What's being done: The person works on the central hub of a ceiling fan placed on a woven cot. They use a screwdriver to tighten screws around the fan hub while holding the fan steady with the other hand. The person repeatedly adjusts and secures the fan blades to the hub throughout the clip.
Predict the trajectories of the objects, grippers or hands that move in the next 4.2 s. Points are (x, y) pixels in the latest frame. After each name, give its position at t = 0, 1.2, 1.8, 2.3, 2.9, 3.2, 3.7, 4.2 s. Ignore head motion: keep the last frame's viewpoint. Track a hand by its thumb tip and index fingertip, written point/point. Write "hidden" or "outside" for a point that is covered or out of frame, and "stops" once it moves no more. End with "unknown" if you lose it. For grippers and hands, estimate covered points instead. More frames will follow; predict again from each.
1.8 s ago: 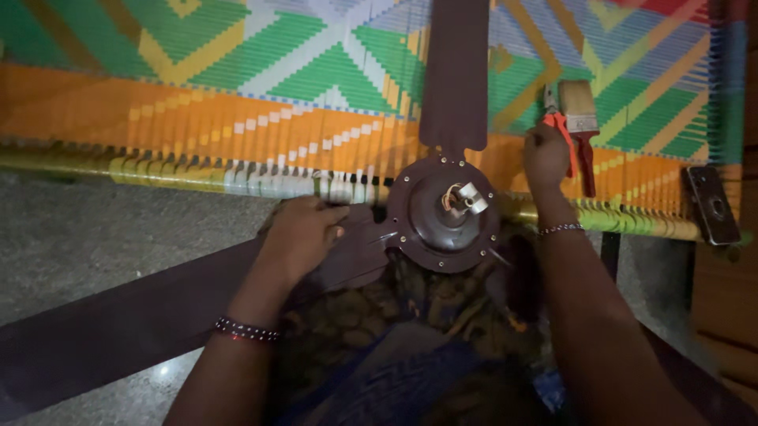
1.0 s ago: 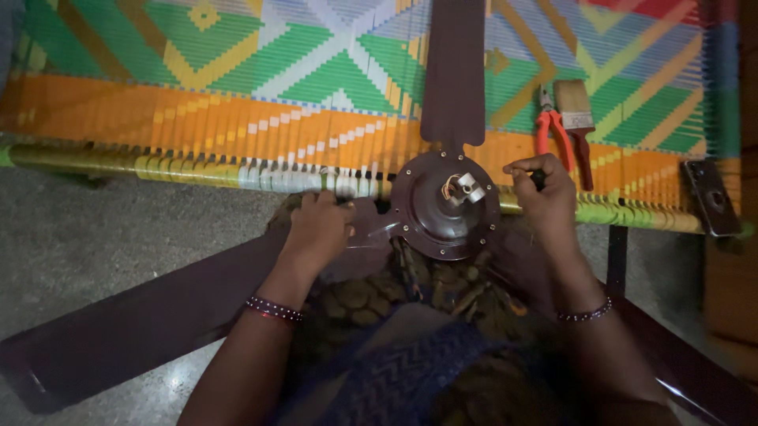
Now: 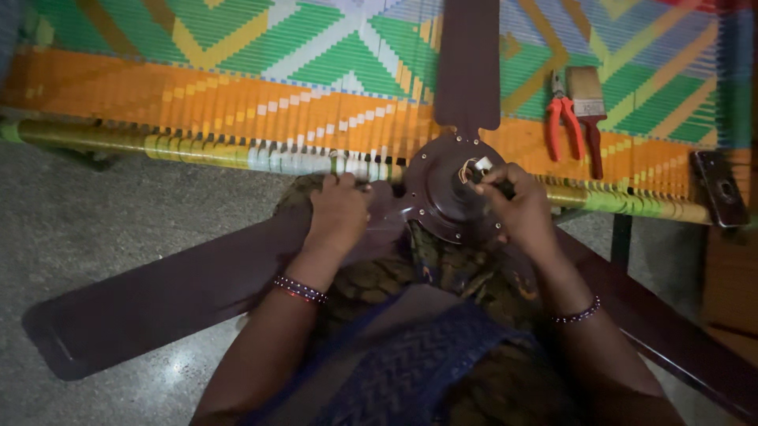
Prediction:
dark-handled screwdriver: (503, 191) (487, 222) stops
left hand: (366, 218)/(370, 194) (469, 292)/(447, 276) (456, 285)/(436, 278) (392, 194)/(391, 193) (393, 196)/(396, 187) stops
right hand: (481, 192)/(487, 187) (422, 202)/(413, 193) (420, 199)/(411, 191) (423, 201)/(415, 193) (414, 200)/(414, 191) (419, 200)/(410, 183) (420, 202)/(421, 193) (430, 202)/(418, 193)

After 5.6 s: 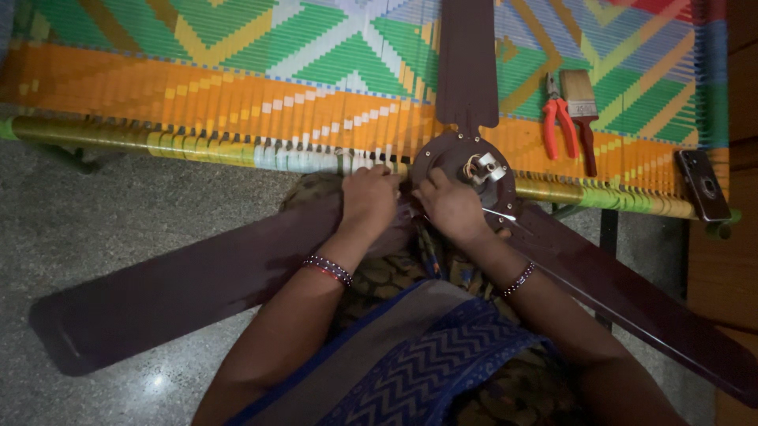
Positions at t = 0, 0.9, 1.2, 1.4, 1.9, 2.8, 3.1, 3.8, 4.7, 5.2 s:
dark-handled screwdriver: (489, 212) (510, 193) (484, 198) (466, 193) (454, 188) (448, 183) (443, 179) (431, 171) (423, 167) (410, 169)
left hand: (396, 193)/(401, 179) (401, 195)/(415, 185) (399, 195)/(412, 187) (397, 193)/(406, 179) (385, 190)/(386, 173) (385, 189)/(385, 177) (384, 190)/(385, 177) (431, 185)/(430, 151) (423, 172)/(433, 150) (426, 171)/(430, 156)
right hand: (416, 197)/(428, 193) (499, 198)/(502, 179) (480, 204)/(483, 190) (469, 198)/(469, 185) (463, 193)/(461, 178) (442, 188)/(450, 167) (443, 182)/(447, 149) (441, 175)/(443, 145) (495, 184)/(495, 174) (483, 206)/(492, 182)

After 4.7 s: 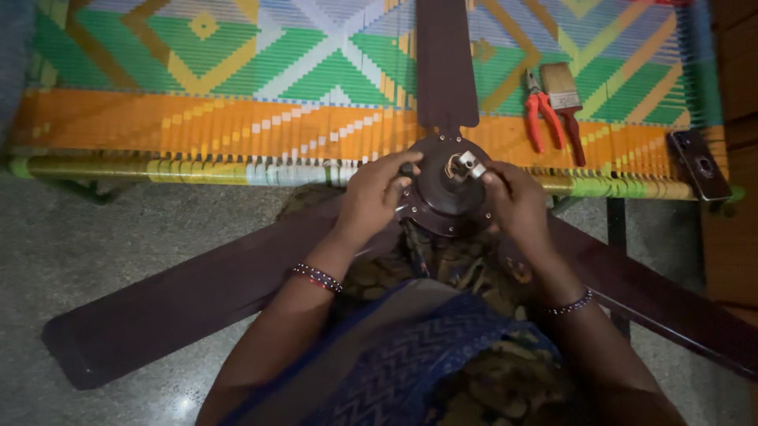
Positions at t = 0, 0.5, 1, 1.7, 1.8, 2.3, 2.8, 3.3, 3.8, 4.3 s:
dark-handled screwdriver: (407, 172) (395, 175) (392, 173) (388, 175) (387, 176) (382, 171) (385, 175) (390, 172) (391, 173) (383, 173)
left hand: (408, 176)/(416, 155) (413, 175)/(415, 160) (394, 166)/(403, 155) (394, 168)/(404, 162) (394, 168)/(406, 163) (398, 172)/(401, 158) (400, 176)/(405, 165) (397, 171)/(402, 161) stops
right hand: (487, 181)/(488, 171) (482, 203)/(490, 177) (480, 200)/(487, 175) (478, 191)/(487, 169) (478, 190)/(487, 168) (480, 189)/(489, 169) (479, 187)/(487, 167) (475, 191)/(488, 167) (466, 202)/(481, 163) (462, 206)/(479, 162)

